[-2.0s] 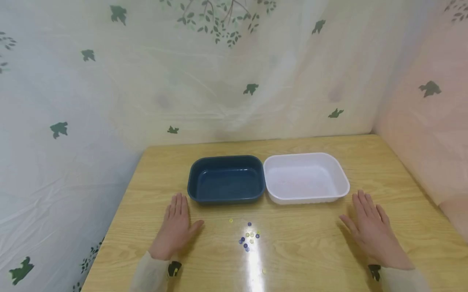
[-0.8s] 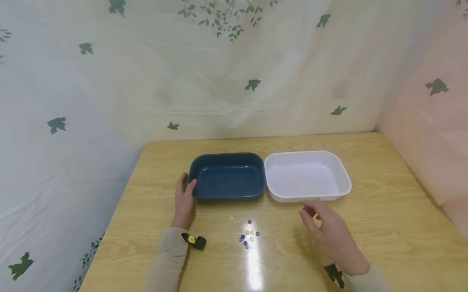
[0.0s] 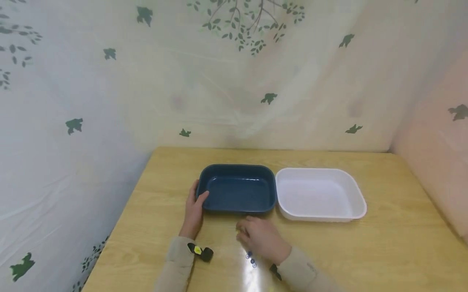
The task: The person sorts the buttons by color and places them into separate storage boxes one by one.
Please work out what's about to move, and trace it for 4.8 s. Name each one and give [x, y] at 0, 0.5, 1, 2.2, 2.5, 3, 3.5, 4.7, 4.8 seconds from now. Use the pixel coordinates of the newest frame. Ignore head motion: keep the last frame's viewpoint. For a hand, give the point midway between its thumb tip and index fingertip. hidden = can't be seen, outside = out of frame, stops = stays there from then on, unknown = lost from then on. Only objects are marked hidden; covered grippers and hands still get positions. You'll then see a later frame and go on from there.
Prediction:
small yellow button: hidden hidden [240, 233] [237, 226] [243, 207] [242, 197] hidden hidden hidden
right hand: [238, 233] [239, 233] [241, 233] [240, 224] [245, 205] [243, 196] [242, 199] [244, 196] [244, 196]

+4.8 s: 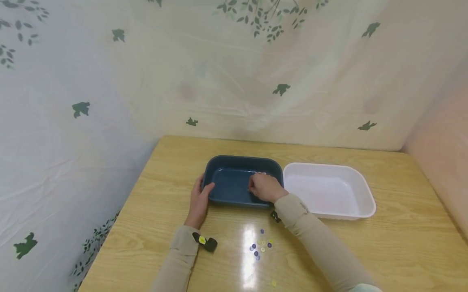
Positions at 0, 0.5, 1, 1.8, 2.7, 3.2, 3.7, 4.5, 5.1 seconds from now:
right hand: [250, 189] [250, 189] [252, 186] [269, 208] [271, 242] stops

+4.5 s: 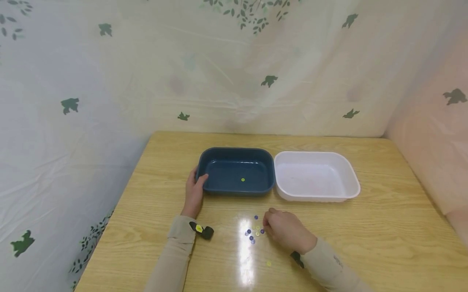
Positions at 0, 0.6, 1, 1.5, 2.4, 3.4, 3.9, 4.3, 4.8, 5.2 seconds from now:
small yellow button: hidden hidden hidden hidden [262, 226] [258, 192] [249, 178] hidden hidden hidden
right hand: [267, 227] [267, 227] [267, 228] [267, 228] [267, 226] [260, 192] [251, 178] stops

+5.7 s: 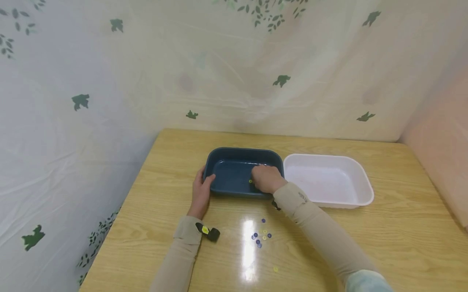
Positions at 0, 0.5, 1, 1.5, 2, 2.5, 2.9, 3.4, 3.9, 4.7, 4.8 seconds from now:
small yellow button: [261, 230] [261, 230] [261, 230] [261, 230] hidden hidden hidden hidden hidden [257, 216] [257, 211]
right hand: [257, 182] [257, 180] [265, 179] [269, 209] [266, 228] [263, 230] [263, 229] [264, 229] [262, 229] [260, 215] [259, 210]

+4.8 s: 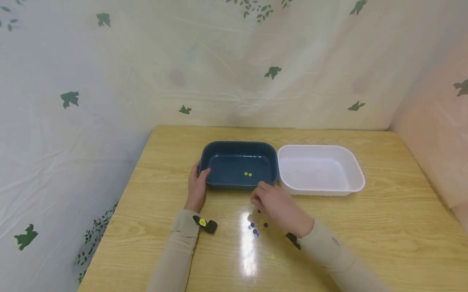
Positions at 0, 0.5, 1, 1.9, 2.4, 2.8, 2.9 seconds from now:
small yellow button: [252, 202] [258, 177] hidden hidden hidden hidden hidden
right hand: [254, 201] [259, 177] [253, 172] stops

